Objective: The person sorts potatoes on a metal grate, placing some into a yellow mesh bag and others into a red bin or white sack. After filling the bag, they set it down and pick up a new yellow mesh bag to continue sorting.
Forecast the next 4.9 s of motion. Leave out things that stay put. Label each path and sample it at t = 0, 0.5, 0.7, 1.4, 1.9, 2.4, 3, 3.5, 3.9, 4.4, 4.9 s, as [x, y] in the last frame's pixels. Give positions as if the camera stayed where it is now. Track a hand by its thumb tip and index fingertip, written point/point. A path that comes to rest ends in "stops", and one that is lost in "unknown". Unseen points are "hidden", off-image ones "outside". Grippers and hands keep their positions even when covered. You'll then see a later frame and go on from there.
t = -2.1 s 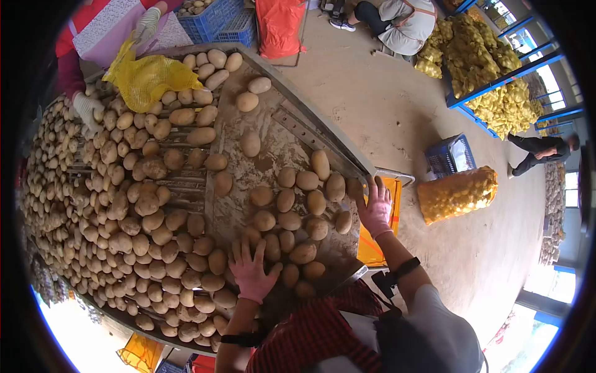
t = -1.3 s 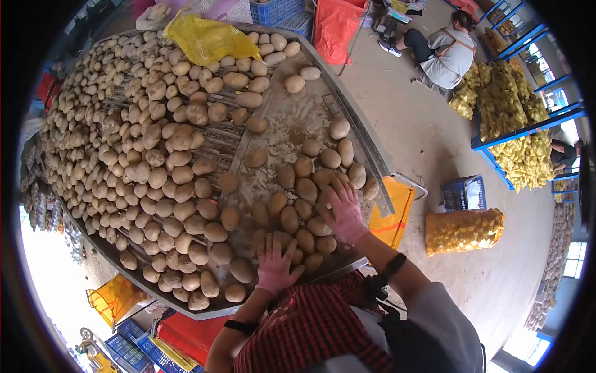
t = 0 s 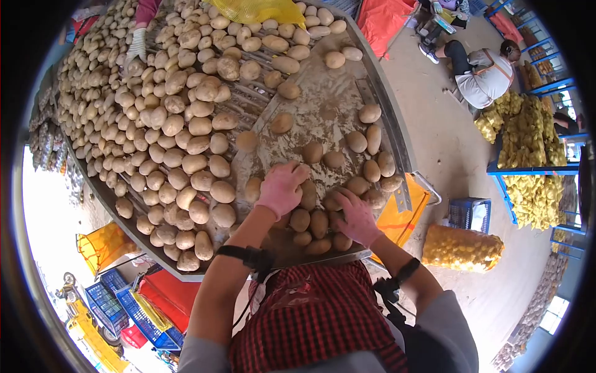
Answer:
handful of small potatoes: hidden [256, 260] [258, 261] [262, 260] [224, 271] [163, 325] hidden hidden hidden hidden hidden
left hand: [296, 186]/[306, 171] [263, 260]/[266, 248] [267, 256]/[269, 241] [246, 255]/[272, 240] [205, 267]/[225, 253] [158, 329]/[162, 331] [156, 307]/[157, 305] [185, 259]/[178, 252] [270, 232]/[273, 222] [283, 234]/[285, 223] [303, 241]/[304, 224]
right hand: [337, 215]/[338, 192] [296, 247]/[288, 237] [283, 255]/[279, 235] [335, 230]/[337, 217] [238, 282]/[235, 254] [308, 249]/[306, 230] [261, 212]/[259, 186] [366, 200]/[374, 180] [330, 183]/[332, 170] [356, 136]/[367, 122] [358, 206]/[370, 190]

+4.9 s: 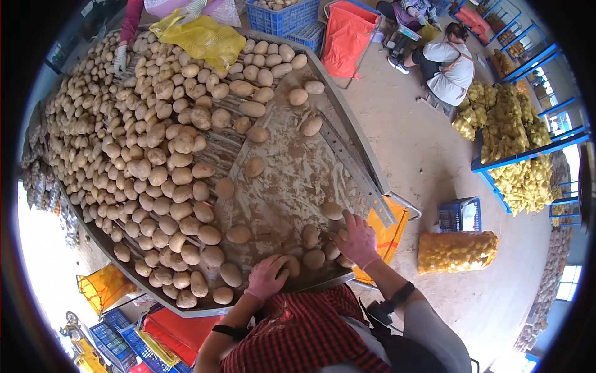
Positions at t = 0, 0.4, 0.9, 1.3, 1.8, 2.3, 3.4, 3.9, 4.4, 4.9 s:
flat metal gate bar: [357, 168] [357, 168] [357, 168] [347, 153] [330, 200] [308, 205] stops
left hand: [287, 273]/[286, 257] [282, 270]/[271, 250] [327, 286]/[335, 269] [241, 274]/[239, 262] [222, 285]/[221, 277] [113, 256]/[111, 251] [95, 193]/[90, 194] [126, 202]/[114, 192] [184, 233]/[173, 208] [129, 168]/[126, 154]
right hand: [333, 235]/[344, 218] [280, 226]/[279, 202] [368, 223]/[374, 216] [358, 168]/[364, 163] [332, 204]/[339, 213] [262, 183]/[267, 175] [96, 157]/[101, 145] [142, 166]/[143, 159] [230, 171]/[234, 157] [175, 123]/[178, 109]

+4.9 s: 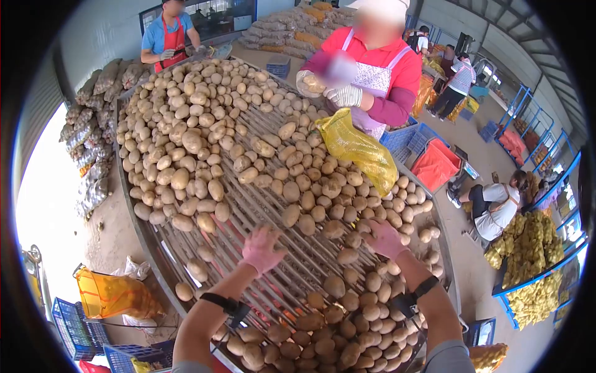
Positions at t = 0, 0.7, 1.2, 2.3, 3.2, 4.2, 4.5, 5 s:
large oblong potato: hidden hidden hidden hidden hidden [316, 317] [349, 362] [359, 369]
left hand: [287, 250]/[278, 230] [299, 182]/[287, 167] [352, 241]/[346, 227] [247, 342]/[234, 329] [297, 358]/[300, 347] [219, 286]/[203, 266] [222, 272]/[210, 254] [306, 349]/[297, 324]
right hand: [364, 236]/[366, 223] [311, 173]/[314, 158] [356, 224]/[358, 216] [261, 356]/[257, 340] [341, 363]/[352, 349] [316, 328]/[319, 303] [360, 358]/[346, 346] [367, 369]/[363, 350]

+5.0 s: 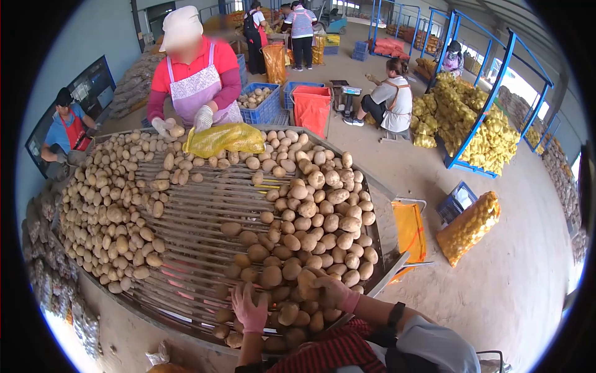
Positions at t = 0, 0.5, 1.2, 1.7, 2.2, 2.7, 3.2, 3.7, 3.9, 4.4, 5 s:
large oblong potato: [309, 284] [326, 289] [323, 309] [315, 313] [317, 334] outside outside hidden hidden hidden hidden
left hand: [267, 298]/[245, 283] [331, 295]/[320, 278] [336, 305]/[326, 303] [310, 314]/[297, 302] [320, 331]/[295, 328] outside outside outside [322, 369]/[311, 367] [324, 329]/[309, 325] [306, 298]/[301, 285]
right hand: [311, 279]/[300, 267] [338, 299]/[325, 278] [355, 272]/[345, 259] [357, 265]/[349, 246] [336, 303]/[319, 294] [334, 304]/[322, 302] [329, 306]/[317, 302] [361, 302]/[349, 295] [367, 299]/[356, 291] [319, 288]/[299, 279] [315, 286]/[304, 280]

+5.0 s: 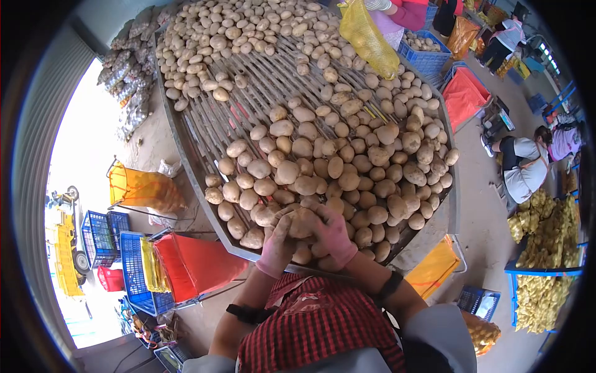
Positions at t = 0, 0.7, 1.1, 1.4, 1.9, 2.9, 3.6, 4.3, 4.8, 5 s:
small blemished potato: hidden hidden hidden [366, 118] [300, 192] [251, 248] [250, 241] hidden hidden hidden
large round potato: hidden hidden hidden hidden hidden hidden hidden [282, 168] [271, 204] [279, 211]
left hand: [283, 216]/[297, 204] [305, 228]/[299, 212] [299, 229]/[293, 213] [294, 234]/[288, 220] [307, 208]/[295, 179] [280, 267]/[245, 239] [264, 247]/[244, 229] [253, 210]/[243, 196] [282, 214]/[271, 186] [290, 217]/[276, 187]
right hand: [304, 217]/[303, 203] [364, 136]/[366, 129] [367, 134]/[363, 124] [363, 131]/[359, 116] [308, 207]/[300, 175] [253, 256]/[257, 247] [404, 309]/[402, 305] [280, 186]/[277, 154] [273, 220]/[275, 187] [281, 210]/[282, 192]

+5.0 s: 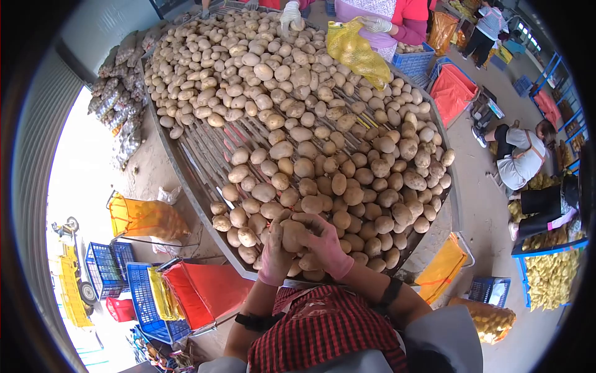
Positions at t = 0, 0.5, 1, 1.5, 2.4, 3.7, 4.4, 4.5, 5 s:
large round potato: [292, 235] [291, 244] [321, 239] [379, 234] hidden hidden hidden hidden hidden
left hand: [304, 239]/[287, 212] [284, 230]/[302, 233] [307, 229]/[325, 225] [375, 253]/[372, 232] [346, 216]/[345, 194] [312, 235]/[301, 212] [338, 258]/[334, 218] [335, 261]/[332, 222] [347, 260]/[339, 222]
right hand: [295, 234]/[293, 216] [396, 200]/[408, 191] [350, 234]/[343, 223] [377, 237]/[378, 215] [434, 179]/[442, 163] [352, 219]/[351, 200] [345, 233]/[343, 222] [342, 234]/[341, 231] [346, 243]/[344, 226]

